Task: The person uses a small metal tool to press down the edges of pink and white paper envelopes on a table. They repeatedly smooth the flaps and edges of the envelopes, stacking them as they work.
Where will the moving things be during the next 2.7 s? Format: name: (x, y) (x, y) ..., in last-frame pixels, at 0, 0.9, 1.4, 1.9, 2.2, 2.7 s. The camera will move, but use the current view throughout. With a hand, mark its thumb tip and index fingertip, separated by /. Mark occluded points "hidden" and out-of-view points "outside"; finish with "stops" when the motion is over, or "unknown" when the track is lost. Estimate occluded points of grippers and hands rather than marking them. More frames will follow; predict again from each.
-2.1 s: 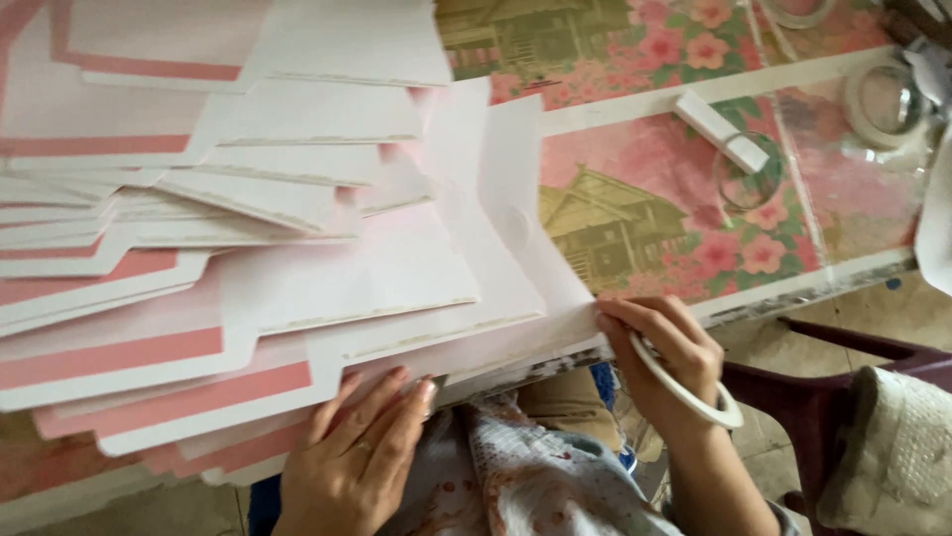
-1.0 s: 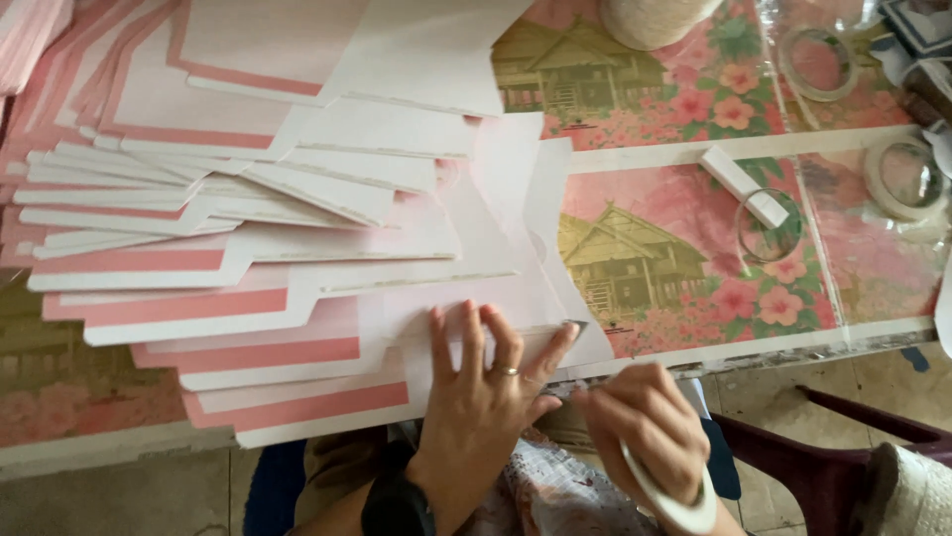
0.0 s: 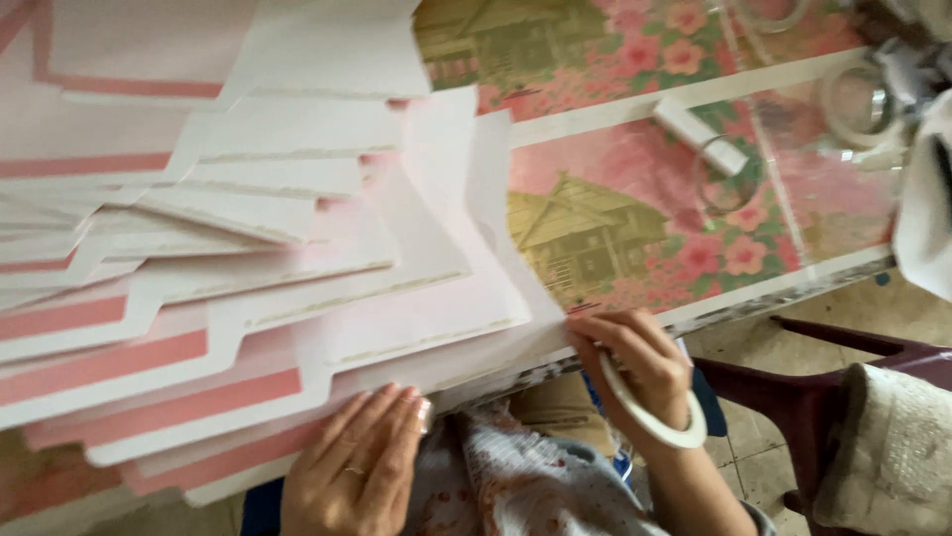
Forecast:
thin white tape roll: (652, 399) (621, 460) (536, 457) (651, 398) (658, 406) (642, 413)
small metal blade: (427, 415) (527, 322) (397, 418) (430, 410) (453, 380) (493, 329)
pink and white envelope: (342, 395) (316, 364) (265, 361) stops
pink and white envelope: hidden (345, 419) (321, 402) (342, 397) (371, 402) (317, 359)
left hand: (413, 434)/(426, 406) (535, 392)/(527, 322) (375, 458)/(387, 420) (429, 424)/(422, 404) (555, 386)/(594, 345) (518, 393)/(489, 324)
right hand: (576, 332)/(570, 325) (542, 387)/(529, 372) (449, 383)/(419, 364) (575, 328)/(570, 321) (586, 339)/(570, 328) (570, 341)/(560, 317)

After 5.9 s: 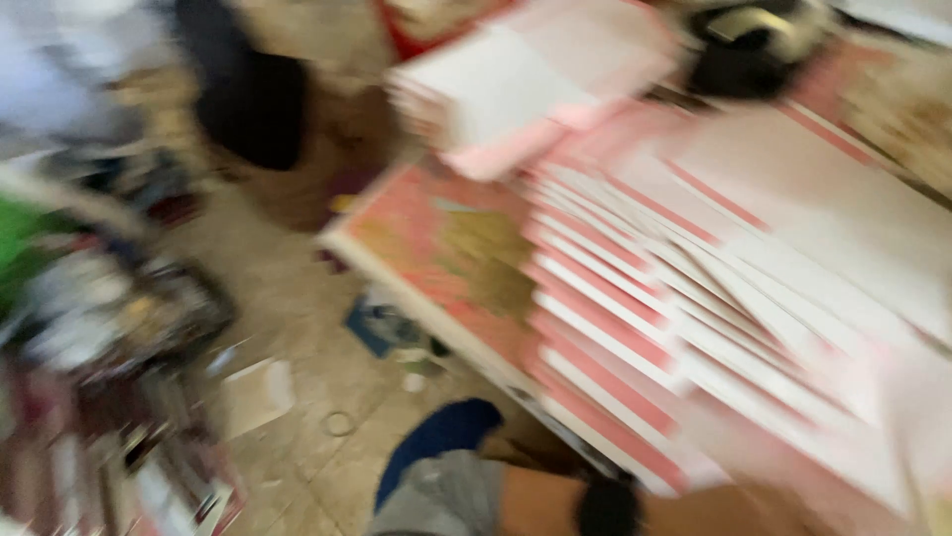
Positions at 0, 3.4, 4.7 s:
left hand: outside (729, 488)/(762, 464) (727, 492)/(752, 468)
right hand: (901, 514)/(905, 511) outside unknown

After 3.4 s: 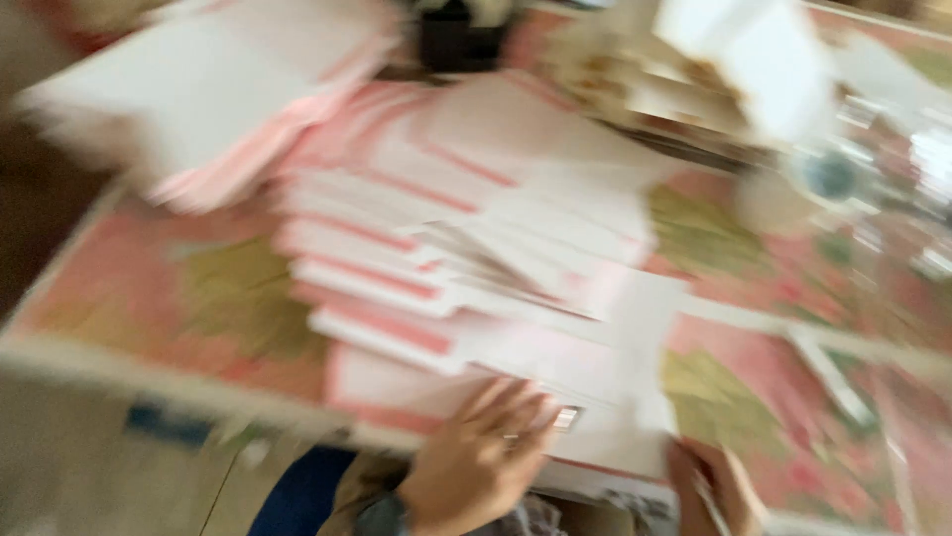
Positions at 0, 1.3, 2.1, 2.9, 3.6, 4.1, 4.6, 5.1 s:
thin white tape roll: (711, 503) hidden outside (716, 524) (713, 529) (705, 532) (700, 532) (724, 534)
small metal blade: (567, 418) (563, 428) (564, 424) (544, 424) stops
left hand: (546, 444)/(562, 410) (543, 451)/(554, 420) (545, 454)/(560, 418) (527, 452)/(541, 419) stops

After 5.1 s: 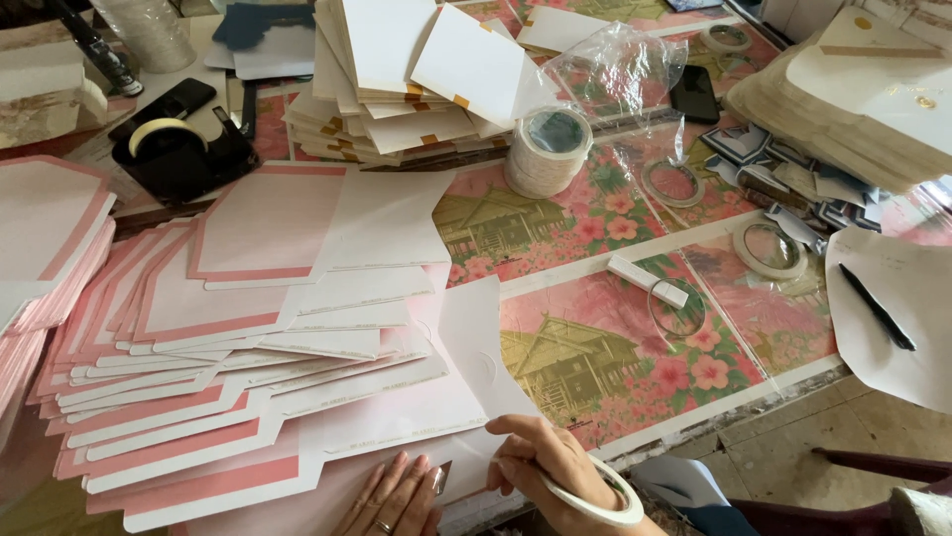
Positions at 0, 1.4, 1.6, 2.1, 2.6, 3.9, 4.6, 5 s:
thin white tape roll: (592, 490) (606, 521) (576, 511) (549, 489) (553, 495) (585, 501) stops
small metal blade: (442, 476) hidden (329, 456) (410, 416) (367, 428) (447, 451) (464, 455) (463, 448)
left hand: (437, 513)/(436, 472) (389, 458)/(348, 423) (398, 507)/(342, 428) (445, 475)/(402, 410) (436, 489)/(362, 419) (451, 502)/(441, 435) (461, 497)/(461, 449) (454, 475)/(462, 438)
right hand: (507, 459)/(489, 432) (535, 498)/(482, 438) (484, 475)/(456, 466) (472, 430)/(463, 390) (483, 500)/(456, 401) (484, 484)/(469, 479) (488, 486)/(475, 486) (488, 480)/(478, 480)

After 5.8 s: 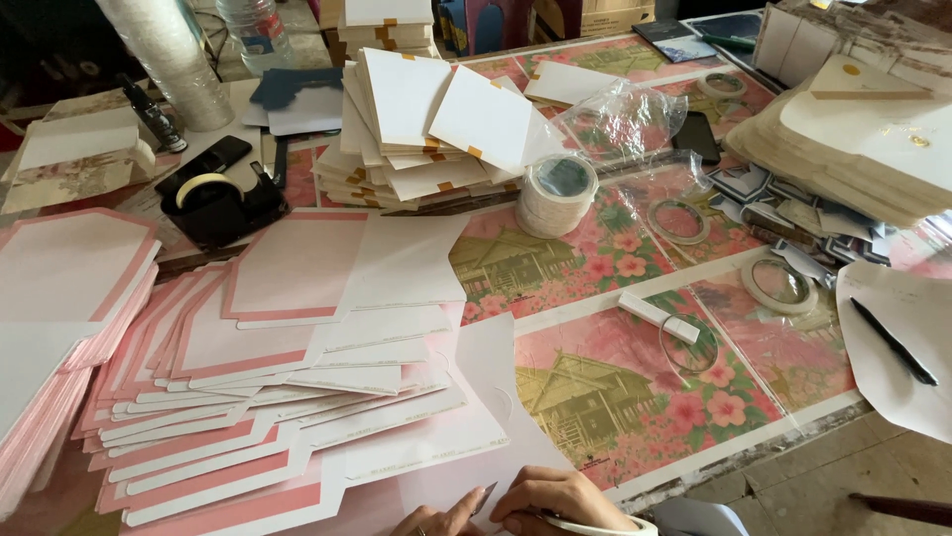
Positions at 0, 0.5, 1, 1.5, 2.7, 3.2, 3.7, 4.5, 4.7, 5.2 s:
thin white tape roll: (602, 526) (604, 521) (603, 520) (604, 519) (602, 515) (602, 515) (602, 517) (603, 519) (608, 527) (895, 281)
right hand: (508, 519)/(494, 519) (511, 516)/(499, 519) (510, 514)/(500, 516) (510, 514)/(501, 516) (511, 514)/(502, 515) (511, 513)/(501, 516) (510, 515)/(500, 515) (510, 516)/(499, 514) (515, 514)/(496, 509) (922, 254)/(934, 209)

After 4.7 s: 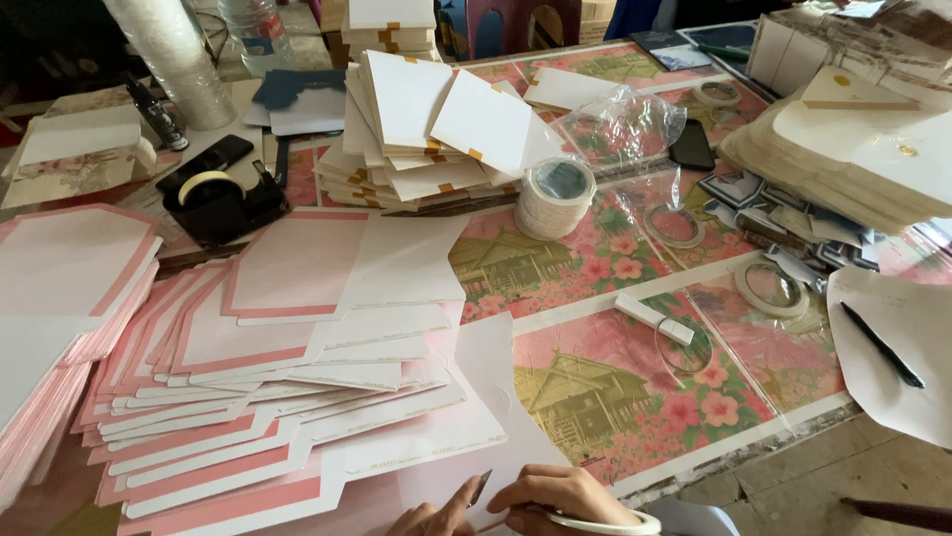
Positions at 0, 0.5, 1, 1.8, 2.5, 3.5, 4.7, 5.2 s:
thin white tape roll: (604, 523) (878, 284) (649, 485) (592, 535) (591, 534) outside outside (660, 513)
small metal blade: (480, 485) (483, 496) (452, 478) (444, 477) (444, 478) (452, 480) (444, 531) (484, 521)
left hand: (467, 524)/(475, 481) outside/(477, 488) outside/(459, 472) (459, 531)/(449, 468) (457, 528)/(452, 468) (457, 522)/(456, 475) outside/(438, 527) outside/(480, 524)
right hand: (513, 511)/(494, 506) (904, 258)/(914, 215) (551, 435)/(529, 425) (502, 506)/(470, 504) (502, 508)/(469, 506) (485, 515)/(471, 507) (538, 500)/(522, 471) (579, 473)/(578, 465)

